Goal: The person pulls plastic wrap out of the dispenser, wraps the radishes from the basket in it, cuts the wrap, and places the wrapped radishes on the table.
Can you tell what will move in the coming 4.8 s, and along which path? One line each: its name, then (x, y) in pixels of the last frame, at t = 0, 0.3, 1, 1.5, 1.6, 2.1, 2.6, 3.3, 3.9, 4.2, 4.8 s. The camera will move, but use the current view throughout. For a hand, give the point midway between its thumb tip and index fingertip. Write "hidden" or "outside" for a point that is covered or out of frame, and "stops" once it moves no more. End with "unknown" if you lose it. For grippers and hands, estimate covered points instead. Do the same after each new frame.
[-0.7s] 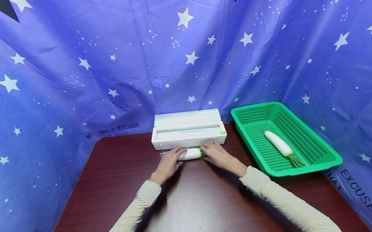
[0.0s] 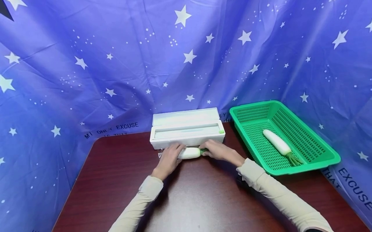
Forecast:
clear plastic wrap sheet: (188, 151) (188, 152) (188, 153) (189, 152) (189, 152) (188, 152) (189, 152) (190, 152) (173, 154) stops
left hand: (186, 154) (186, 155) (186, 156) (185, 155) (186, 155) (186, 155) (187, 155) (187, 154) (199, 146) (207, 143) (220, 132)
right hand: (205, 155) (204, 155) (201, 157) (201, 154) (201, 155) (208, 155) (209, 157) (215, 140) (222, 133) (221, 135) (222, 136)

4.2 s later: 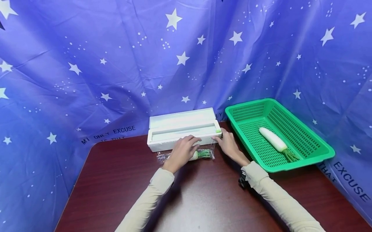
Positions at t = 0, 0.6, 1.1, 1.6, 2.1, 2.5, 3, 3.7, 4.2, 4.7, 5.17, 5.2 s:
small green cutter slider: (219, 130) (219, 130) (217, 131) (217, 131) (217, 132) (217, 131) (216, 131) (214, 131) (203, 132) (196, 133) (189, 134) (188, 134)
left hand: (203, 144) (216, 132) (222, 131) (219, 132) (218, 132) (219, 132) (217, 131) (216, 132) (205, 133) (198, 134) (191, 135) (190, 135)

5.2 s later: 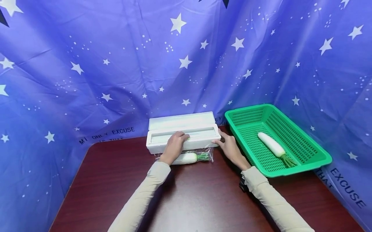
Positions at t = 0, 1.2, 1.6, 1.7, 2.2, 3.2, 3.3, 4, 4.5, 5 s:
small green cutter slider: (188, 137) (165, 139) (156, 140) (154, 140) (150, 141) stops
left hand: (190, 138) (168, 141) (159, 141) (157, 142) (151, 142) (183, 160) (183, 160) (183, 159) (183, 158) (185, 161)
right hand: (218, 135) (218, 135) (218, 135) (218, 135) (218, 135) (218, 133) (217, 134) (198, 151) (193, 155) (194, 160)

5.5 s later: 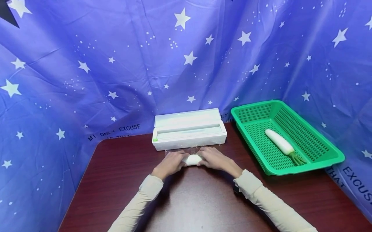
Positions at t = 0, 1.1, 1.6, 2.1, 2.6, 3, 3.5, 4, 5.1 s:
left hand: (190, 163) (194, 160) (195, 159) (193, 159) (194, 160) (193, 159) (193, 160) (193, 161) (183, 165)
right hand: (201, 163) (200, 160) (201, 161) (202, 158) (204, 155) (204, 157) (210, 160) (209, 160) (202, 163)

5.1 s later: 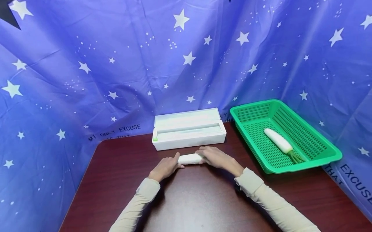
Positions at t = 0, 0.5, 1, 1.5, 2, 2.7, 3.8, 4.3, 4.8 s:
white radish with green stalks: (192, 159) (193, 159) (195, 158) (196, 157) (197, 158) (194, 158) (139, 137) (141, 144) (144, 147)
clear plastic wrap sheet: (192, 159) (193, 159) (195, 158) (196, 157) (197, 158) (194, 158) (139, 137) (141, 144) (144, 147)
left hand: (183, 164) (192, 163) (193, 160) (194, 161) (194, 161) (190, 161) (139, 143) (142, 153) (146, 155)
right hand: (201, 162) (201, 162) (202, 157) (202, 155) (212, 137) (219, 130) stops

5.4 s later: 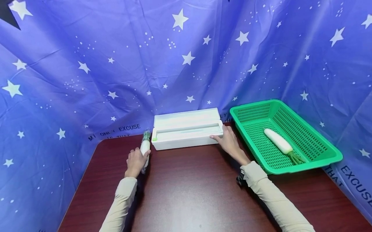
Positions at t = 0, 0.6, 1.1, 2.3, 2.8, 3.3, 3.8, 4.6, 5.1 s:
left hand: (146, 153) (150, 138) (164, 135) (167, 134) (166, 133) (166, 133) (164, 133) (161, 133) (160, 134)
right hand: (219, 132) (215, 128) (212, 129) (214, 130) (214, 130) (215, 129) (216, 128) (218, 128) (219, 126)

